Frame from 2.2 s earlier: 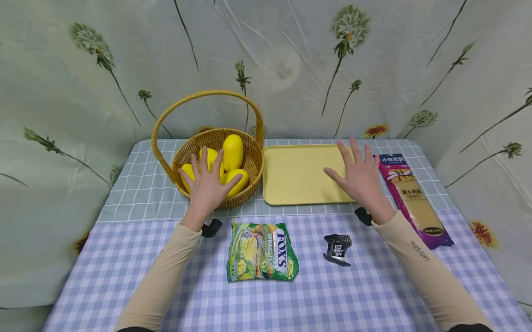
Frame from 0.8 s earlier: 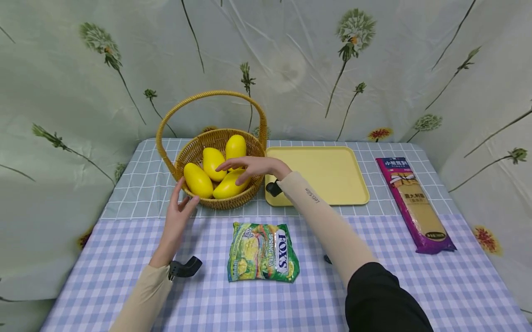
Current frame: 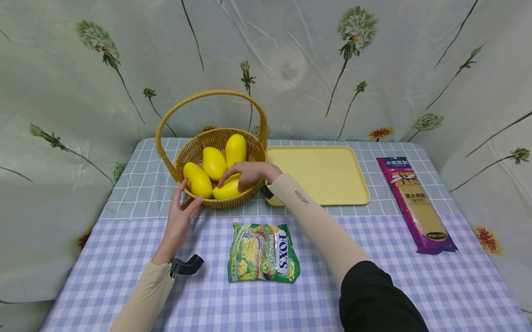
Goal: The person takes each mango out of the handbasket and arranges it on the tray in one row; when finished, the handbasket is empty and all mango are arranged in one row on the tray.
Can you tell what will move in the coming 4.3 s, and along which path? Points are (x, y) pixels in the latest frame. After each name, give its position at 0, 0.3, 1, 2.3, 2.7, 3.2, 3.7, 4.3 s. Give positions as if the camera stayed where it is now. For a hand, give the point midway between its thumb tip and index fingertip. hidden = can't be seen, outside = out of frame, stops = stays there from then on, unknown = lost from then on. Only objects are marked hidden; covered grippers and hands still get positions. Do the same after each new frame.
yellow mango: (229, 187) (231, 178) (266, 160) (282, 174) stops
right hand: (226, 188) (222, 177) (258, 156) (281, 167) (284, 154) (240, 148) (211, 151) (204, 160)

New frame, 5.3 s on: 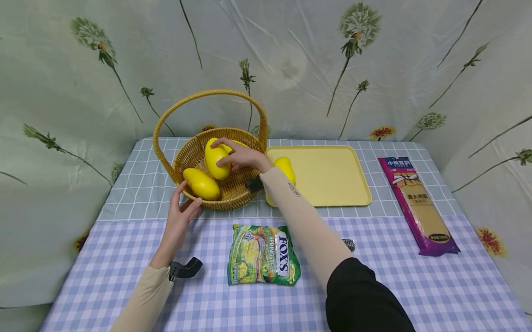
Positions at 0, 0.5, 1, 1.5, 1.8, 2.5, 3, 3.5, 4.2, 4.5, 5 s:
yellow mango: (218, 159) (236, 158) (272, 160) (308, 173) stops
right hand: (210, 155) (233, 154) (273, 156) (309, 168) (311, 172) (312, 170) (302, 164) (238, 166) (198, 178) (196, 177) (200, 175)

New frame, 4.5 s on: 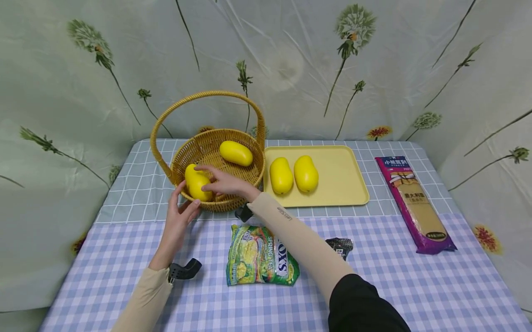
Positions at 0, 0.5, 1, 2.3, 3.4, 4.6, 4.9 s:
yellow mango: (198, 183) (203, 178) (224, 161) (332, 169) (328, 175) stops
right hand: (194, 178) (198, 176) (224, 159) (338, 164) (328, 166) (229, 144) (226, 150)

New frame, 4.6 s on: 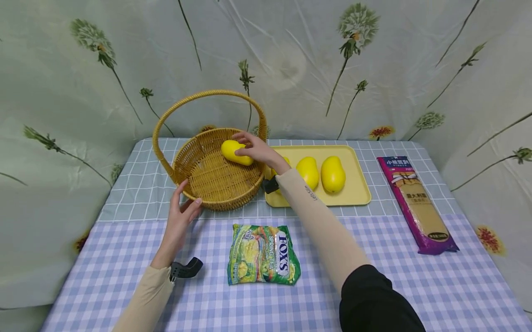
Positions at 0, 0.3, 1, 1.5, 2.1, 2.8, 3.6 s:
yellow mango: (237, 152) (238, 153) (235, 168) (230, 169) (234, 166) (312, 161) (358, 175)
right hand: (230, 144) (227, 149) (224, 164) (227, 161) (233, 152) (314, 146) (355, 160)

